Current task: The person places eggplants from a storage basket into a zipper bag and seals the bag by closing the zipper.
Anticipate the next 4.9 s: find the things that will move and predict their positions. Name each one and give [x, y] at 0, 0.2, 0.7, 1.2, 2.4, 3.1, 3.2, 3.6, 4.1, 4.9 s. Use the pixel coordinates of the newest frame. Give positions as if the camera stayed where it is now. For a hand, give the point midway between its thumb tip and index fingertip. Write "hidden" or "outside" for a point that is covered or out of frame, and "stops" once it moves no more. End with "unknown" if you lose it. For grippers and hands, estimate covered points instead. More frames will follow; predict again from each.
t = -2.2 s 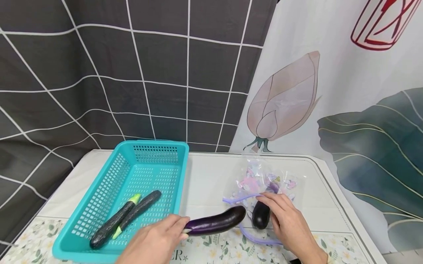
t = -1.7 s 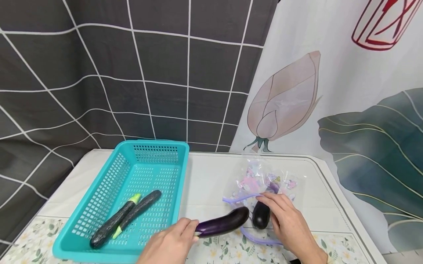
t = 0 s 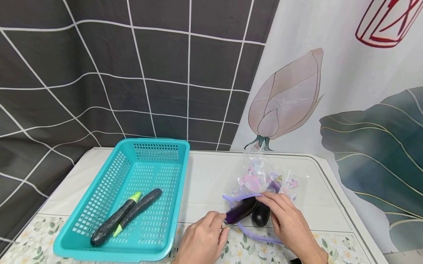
glossy purple eggplant: [241, 210] [242, 210] [245, 208] [248, 207] [255, 198] [257, 193] [257, 193] [258, 190] [261, 188] [260, 187]
left hand: [230, 225] [232, 225] [237, 222] [240, 218] [247, 223] [249, 221] [250, 220] [252, 219] [257, 214] [259, 223]

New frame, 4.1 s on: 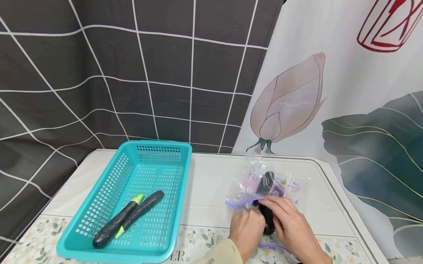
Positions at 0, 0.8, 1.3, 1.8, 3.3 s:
left hand: [259, 217] [261, 226] [261, 234] [242, 232] [166, 207]

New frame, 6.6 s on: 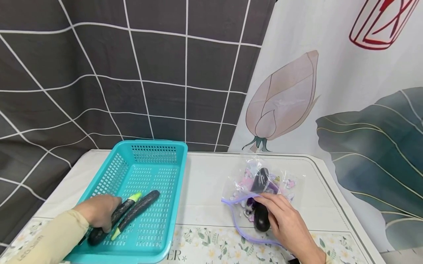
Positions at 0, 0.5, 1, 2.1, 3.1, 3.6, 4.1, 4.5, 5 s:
dark eggplant with bright green stem: hidden hidden [112, 206] [124, 197] [167, 218] [189, 226] [208, 232] [215, 231] [223, 227]

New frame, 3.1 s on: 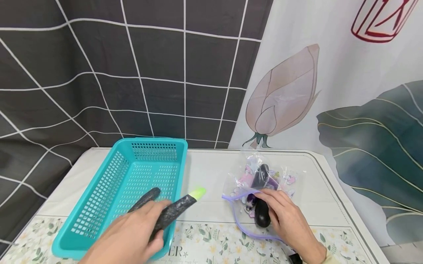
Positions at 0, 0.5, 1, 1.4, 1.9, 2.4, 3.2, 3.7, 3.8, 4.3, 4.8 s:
dark eggplant with bright green stem: [168, 215] [190, 222] [208, 228] [215, 227] [224, 223] [233, 216] [237, 213] [239, 214] [240, 214] [246, 212] [247, 207]
left hand: [169, 219] [188, 226] [205, 234] [216, 233] [224, 230] [231, 229] [237, 229] [239, 227] [240, 226] [242, 225] [243, 217]

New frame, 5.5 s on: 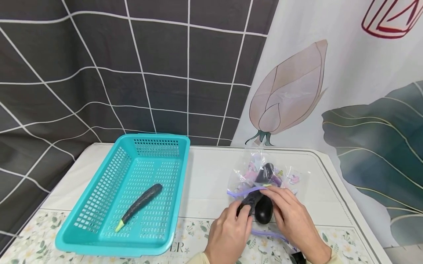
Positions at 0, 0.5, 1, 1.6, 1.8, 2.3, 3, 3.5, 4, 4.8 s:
dark eggplant with bright green stem: [254, 199] [260, 196] [264, 197] [269, 198] [271, 200] [276, 200] [279, 200] stops
left hand: [254, 212] [260, 212] [268, 212] [275, 211] [279, 211] [279, 210] [282, 208] [278, 212] [273, 217] [259, 217]

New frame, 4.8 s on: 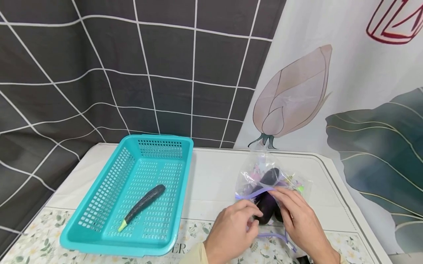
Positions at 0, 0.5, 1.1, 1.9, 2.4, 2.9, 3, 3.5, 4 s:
left hand: [262, 220] [244, 205] [210, 189] [165, 175] [144, 172] [144, 175] [144, 176] [142, 181] [139, 186]

